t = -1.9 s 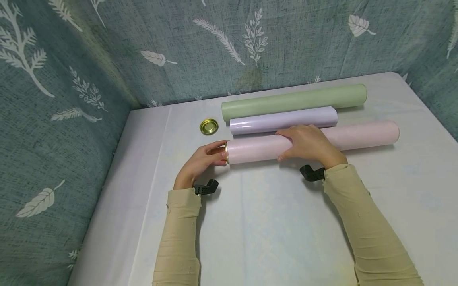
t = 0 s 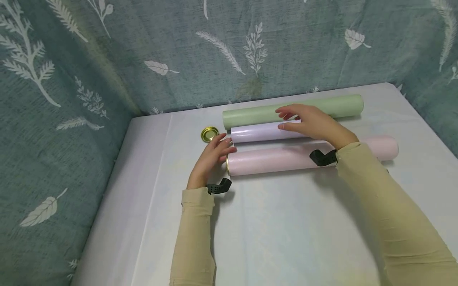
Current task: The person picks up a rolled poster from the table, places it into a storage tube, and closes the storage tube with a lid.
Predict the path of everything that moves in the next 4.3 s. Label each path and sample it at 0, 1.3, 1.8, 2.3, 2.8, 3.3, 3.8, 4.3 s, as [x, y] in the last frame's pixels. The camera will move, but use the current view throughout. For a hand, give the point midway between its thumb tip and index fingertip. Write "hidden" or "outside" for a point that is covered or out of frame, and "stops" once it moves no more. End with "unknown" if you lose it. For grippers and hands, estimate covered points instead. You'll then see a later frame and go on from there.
green storage tube: [293, 112] [296, 116] [301, 112] [306, 110] [305, 113] [308, 122] [312, 123] [311, 123]
rolled lavender poster: [283, 130] [281, 138] [276, 137] [269, 135] [247, 134] [233, 137] [228, 139] [227, 141]
left hand: [222, 137] [229, 146] [223, 143] [214, 136] [192, 132] [180, 132] [177, 133] [187, 134]
right hand: [271, 121] [268, 118] [273, 114] [284, 109] [287, 115] [287, 124] stops

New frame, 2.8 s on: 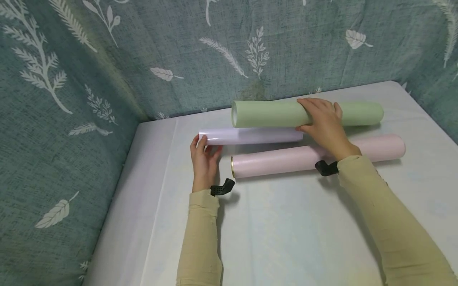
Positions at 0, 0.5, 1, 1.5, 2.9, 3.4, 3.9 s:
green storage tube: [308, 114] [311, 122] [315, 123] stops
rolled lavender poster: [251, 136] [237, 139] [232, 141] [231, 143] [223, 142] [204, 135] [189, 138]
left hand: [197, 135] [186, 136] [183, 137] [192, 137] [197, 139] [183, 141] [165, 143]
right hand: [290, 116] [291, 125] stops

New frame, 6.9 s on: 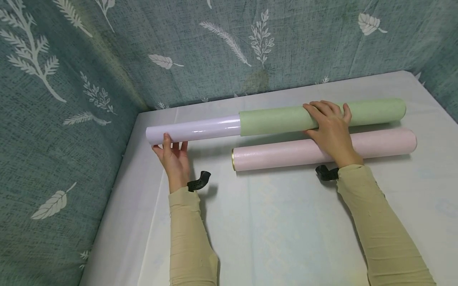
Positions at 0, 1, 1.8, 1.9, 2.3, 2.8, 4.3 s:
rolled lavender poster: [200, 130] [206, 129] [211, 129] [212, 129] [213, 128] [215, 128] [227, 127]
left hand: [156, 134] [160, 132] [166, 131] [167, 131] [166, 131] [164, 131] [176, 129]

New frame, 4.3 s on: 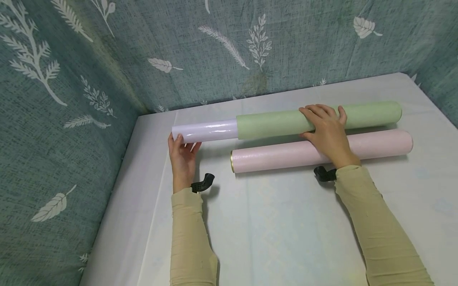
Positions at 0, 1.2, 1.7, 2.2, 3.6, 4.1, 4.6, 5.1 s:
left hand: [175, 131] [186, 131] [191, 131] [196, 130] [206, 129] [209, 128] [213, 128] [216, 128]

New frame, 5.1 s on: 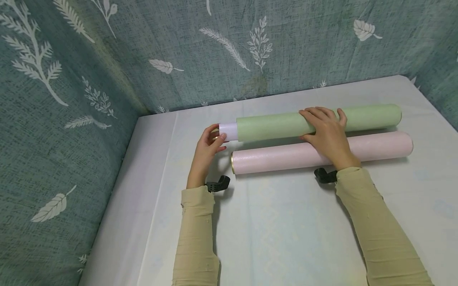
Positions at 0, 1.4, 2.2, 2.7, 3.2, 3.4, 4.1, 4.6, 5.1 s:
gold metal lid: [214, 133] [214, 133] [214, 133] [214, 133] [214, 133] [214, 133] [214, 133] [215, 132] [220, 148]
left hand: [217, 129] [226, 131] [230, 131] [233, 132] [234, 133] [234, 134] [208, 135] [215, 140] [215, 147]

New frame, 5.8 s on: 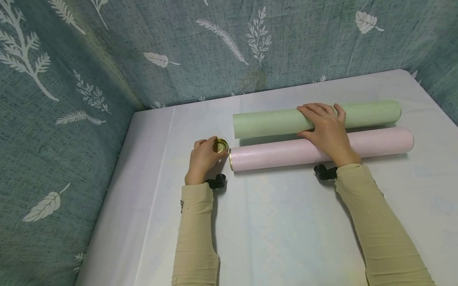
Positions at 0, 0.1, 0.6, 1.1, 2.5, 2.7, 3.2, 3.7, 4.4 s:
gold metal lid: [220, 147] [220, 146] [219, 146] [217, 143] [225, 130] [228, 130] stops
left hand: [216, 145] [216, 145] [216, 143] [215, 140] [220, 125] [222, 124] [225, 126] stops

